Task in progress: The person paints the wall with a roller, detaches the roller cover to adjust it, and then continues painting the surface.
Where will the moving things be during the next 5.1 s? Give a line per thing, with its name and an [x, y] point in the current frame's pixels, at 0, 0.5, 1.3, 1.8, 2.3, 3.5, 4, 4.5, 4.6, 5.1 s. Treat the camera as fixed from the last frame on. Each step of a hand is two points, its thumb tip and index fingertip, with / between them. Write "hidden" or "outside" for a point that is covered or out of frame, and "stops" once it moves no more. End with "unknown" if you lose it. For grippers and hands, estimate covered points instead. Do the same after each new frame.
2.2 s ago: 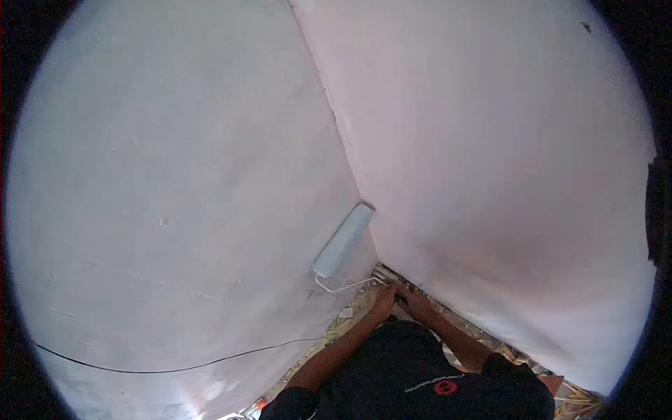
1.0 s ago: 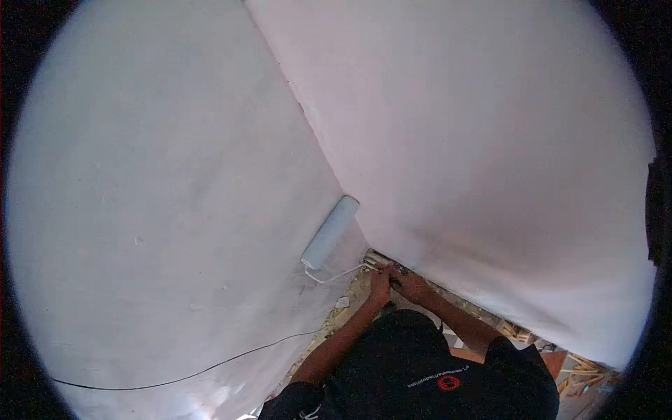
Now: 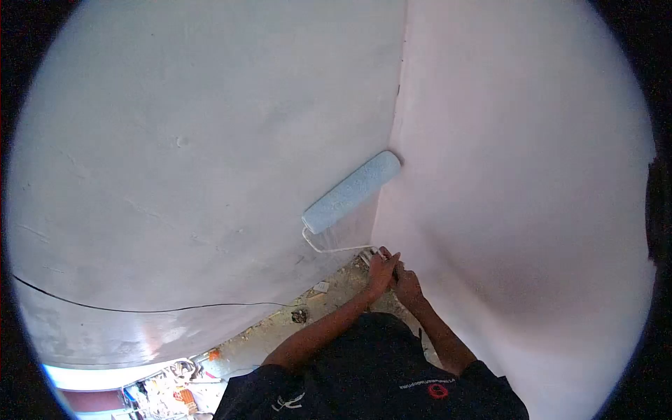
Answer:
paint roller with light blue cover: [352, 192] [354, 222] [352, 214] [352, 220] [352, 222] [352, 222] [349, 236] [344, 238] [341, 232] [340, 220]
left hand: [397, 259]/[393, 258] [392, 272]/[396, 277] [392, 272]/[391, 270] [391, 274]/[392, 274] [388, 278]/[391, 279] [394, 286]/[394, 283] [406, 302]/[405, 285] [400, 290]/[397, 286] [397, 282]/[394, 281] [398, 275]/[394, 271]
right hand: [389, 277]/[395, 260] [390, 292]/[395, 279] [384, 293]/[391, 277] [385, 295]/[389, 280] [390, 296]/[394, 281] [388, 295]/[392, 282] [401, 313]/[405, 303] [396, 294]/[397, 293] [392, 286]/[394, 284] [391, 276]/[391, 273]

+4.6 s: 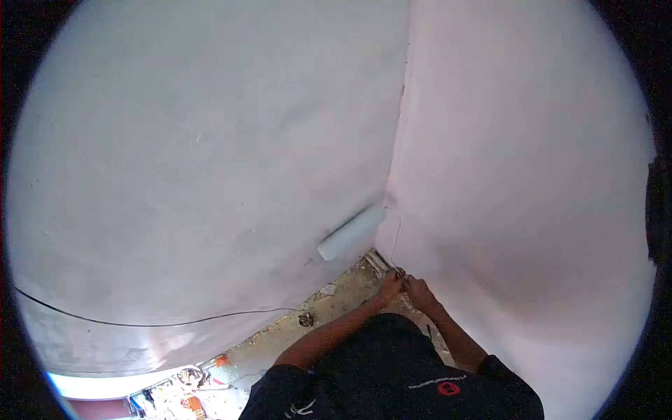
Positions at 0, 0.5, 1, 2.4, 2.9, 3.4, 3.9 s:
paint roller with light blue cover: [352, 232] [351, 220] [347, 217] [354, 234] [346, 219] [345, 234] [357, 227]
left hand: [408, 278]/[405, 278] [409, 271]/[404, 267] [401, 269]/[398, 265] [397, 276]/[396, 276] [398, 270]/[392, 267] [395, 279]/[388, 279] [407, 267]/[401, 270]

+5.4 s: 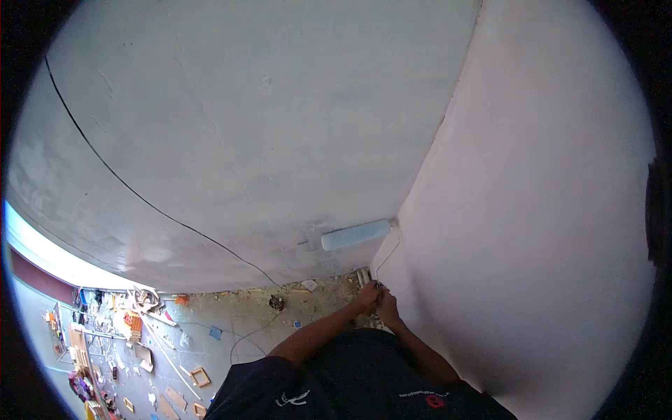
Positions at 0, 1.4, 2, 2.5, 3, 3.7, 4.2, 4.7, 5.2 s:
paint roller with light blue cover: [356, 235] [359, 213] [338, 242] [334, 241] [363, 236] [375, 225] [373, 217] [366, 225] [365, 229]
left hand: [384, 287]/[380, 289] [381, 280]/[378, 277] [366, 294]/[365, 292] [359, 297]/[359, 296] [371, 301]/[367, 297] [379, 284]/[380, 286] [384, 281]/[382, 280] [377, 282]/[374, 279] [378, 288]/[374, 288]
right hand: [376, 295]/[380, 288] [375, 286]/[375, 286] [355, 300]/[357, 301] [351, 311]/[350, 317] [363, 307]/[359, 312] [376, 295]/[370, 288] [374, 292]/[373, 282] [373, 291]/[368, 284] [365, 297]/[368, 290]

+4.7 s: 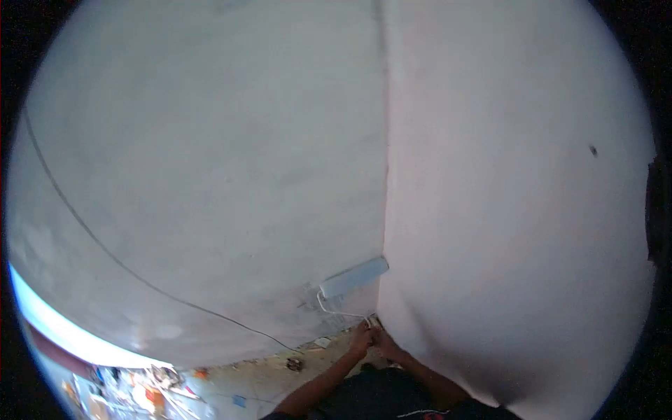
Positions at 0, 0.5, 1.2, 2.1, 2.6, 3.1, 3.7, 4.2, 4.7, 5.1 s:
paint roller with light blue cover: [354, 277] [355, 281] [350, 226] [354, 285] stops
left hand: [375, 325]/[372, 324] [378, 330]/[375, 332] [367, 302]/[364, 301] [375, 330]/[372, 332] [381, 332]/[376, 333] [379, 332]/[377, 334] [374, 335]/[369, 339] [377, 328]/[370, 333] stops
right hand: [374, 334]/[369, 329] [369, 342]/[371, 335] [362, 308]/[356, 305] [368, 340]/[371, 337] [374, 341]/[378, 340] [371, 340]/[375, 340] [366, 345]/[367, 341] [367, 338]/[367, 338] stops

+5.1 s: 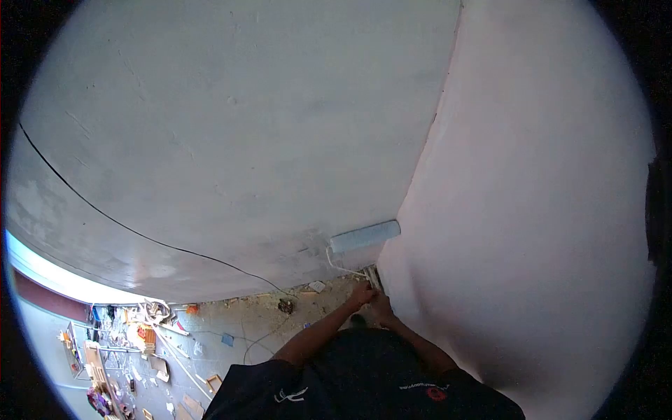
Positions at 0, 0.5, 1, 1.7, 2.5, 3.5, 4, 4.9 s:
paint roller with light blue cover: [364, 236] [365, 232] [364, 232] [317, 250] [291, 244] [295, 244] [305, 245] [315, 249]
left hand: [378, 290]/[370, 292] [380, 291]/[375, 293] [375, 289]/[370, 291] [334, 309]/[336, 308] [303, 306]/[303, 308] [306, 306]/[305, 305] [315, 306]/[316, 306] [328, 305]/[329, 303]
right hand: [369, 300]/[371, 297] [370, 295]/[372, 295] [367, 296]/[370, 293] [332, 319]/[335, 312] [299, 314]/[299, 307] [296, 320]/[298, 313] [308, 315]/[309, 307] [318, 308]/[321, 304]

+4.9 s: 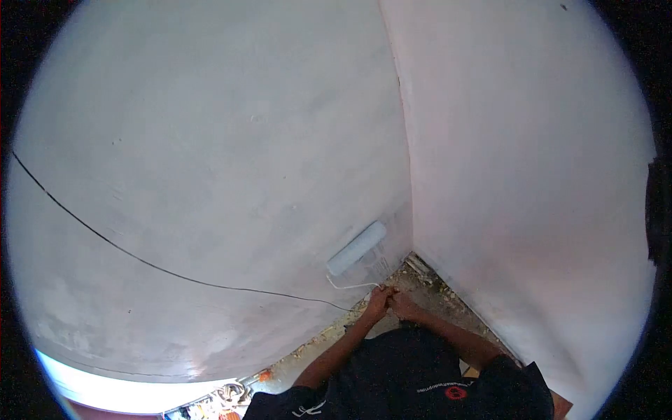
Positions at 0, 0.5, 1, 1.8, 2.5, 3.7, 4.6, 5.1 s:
paint roller with light blue cover: [356, 249] [359, 250] [345, 231] [350, 239] [349, 237] [350, 235] [367, 258] [368, 245]
left hand: [392, 292]/[393, 290] [386, 282]/[384, 283] [378, 274]/[379, 279] [375, 267]/[376, 280] [375, 267]/[377, 279] [378, 264]/[378, 277] [374, 271]/[373, 280] [378, 267]/[378, 276]
right hand: [385, 299]/[385, 296] [389, 307]/[393, 298] [394, 311]/[395, 295] [393, 306]/[394, 293] [395, 307]/[395, 296] [399, 304]/[398, 293] [384, 295]/[391, 292] [394, 299]/[399, 296]

